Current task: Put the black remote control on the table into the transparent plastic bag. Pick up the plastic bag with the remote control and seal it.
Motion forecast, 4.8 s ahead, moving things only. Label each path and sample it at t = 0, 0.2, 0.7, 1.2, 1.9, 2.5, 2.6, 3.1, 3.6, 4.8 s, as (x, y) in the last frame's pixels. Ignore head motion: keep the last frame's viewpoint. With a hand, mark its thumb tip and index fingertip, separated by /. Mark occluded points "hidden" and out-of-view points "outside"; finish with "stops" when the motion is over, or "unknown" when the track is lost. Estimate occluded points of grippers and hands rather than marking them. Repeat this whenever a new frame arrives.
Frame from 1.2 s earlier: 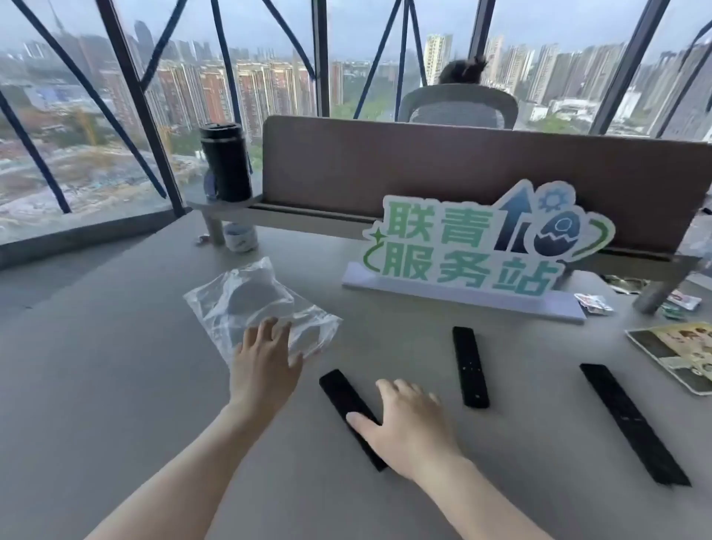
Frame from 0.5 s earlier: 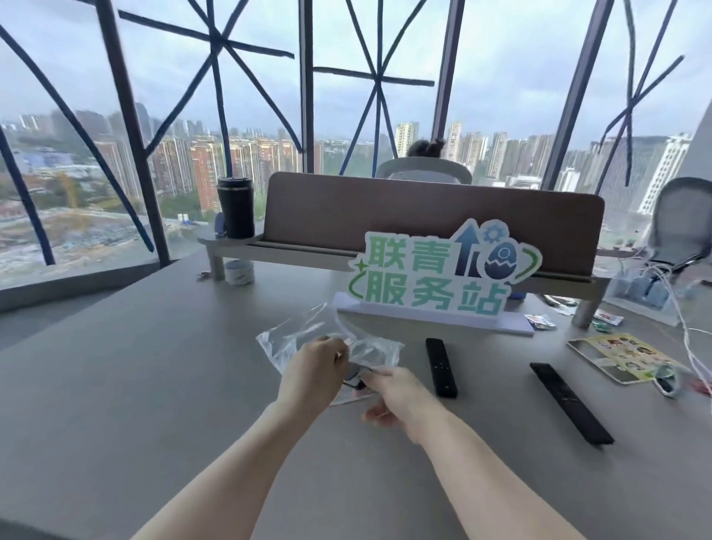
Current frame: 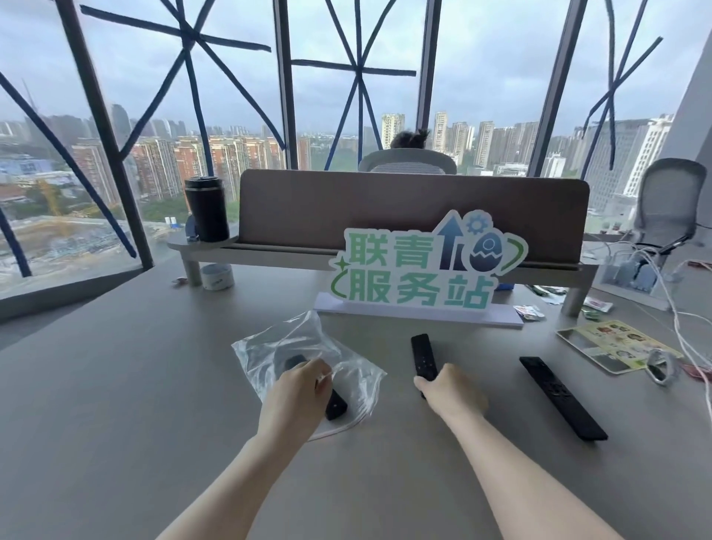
transparent plastic zip bag: (309, 370) (305, 368) (355, 382) (352, 388) (350, 392) (375, 387) (389, 366) (446, 395) (526, 383) (496, 419)
black remote control: (317, 386) (317, 386) (317, 386) (317, 386) hidden hidden hidden (439, 437) (512, 438) (464, 469)
black remote control: (425, 363) (444, 375) (412, 399) (391, 390) hidden hidden hidden (405, 426) (564, 452) (526, 500)
long black remote control: (562, 397) (562, 397) (562, 397) (561, 398) (385, 403) (423, 423) (430, 428) (482, 456) (479, 440) (440, 464)
left hand: (326, 372)/(331, 375) (338, 366)/(345, 370) (415, 356)/(421, 358) (403, 378)/(409, 379) (393, 381)/(398, 381) (328, 411)/(348, 388) (339, 359)/(349, 345) (378, 304)/(381, 283) (409, 284)/(416, 291) (441, 281)/(452, 295)
right hand: (421, 379)/(440, 385) (454, 381)/(460, 397) (460, 398)/(451, 413) (576, 415)/(584, 419) (454, 422)/(438, 421) (459, 379)/(441, 377) (468, 342)/(453, 334) (531, 269)/(523, 277) (624, 255)/(616, 271) (456, 272)/(455, 281)

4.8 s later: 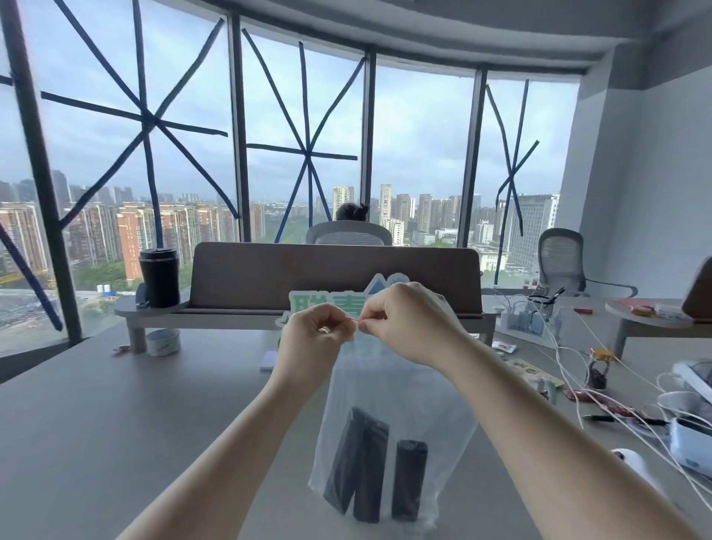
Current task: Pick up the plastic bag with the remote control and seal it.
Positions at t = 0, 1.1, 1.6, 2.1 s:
transparent plastic zip bag: (387, 423) (349, 416) (312, 410) (208, 321)
black remote control: (370, 471) (341, 460) (307, 454) (216, 343)
black remote control: (408, 481) (382, 467) (350, 463) (238, 344)
long black remote control: (346, 460) (309, 454) (273, 444) (186, 336)
left hand: (348, 326)/(354, 335) (291, 325)/(296, 326) (244, 318)/(247, 320) (147, 290)/(150, 286)
right hand: (355, 318)/(357, 325) (417, 338)/(419, 352) (377, 316)/(390, 330) (253, 285)/(255, 295)

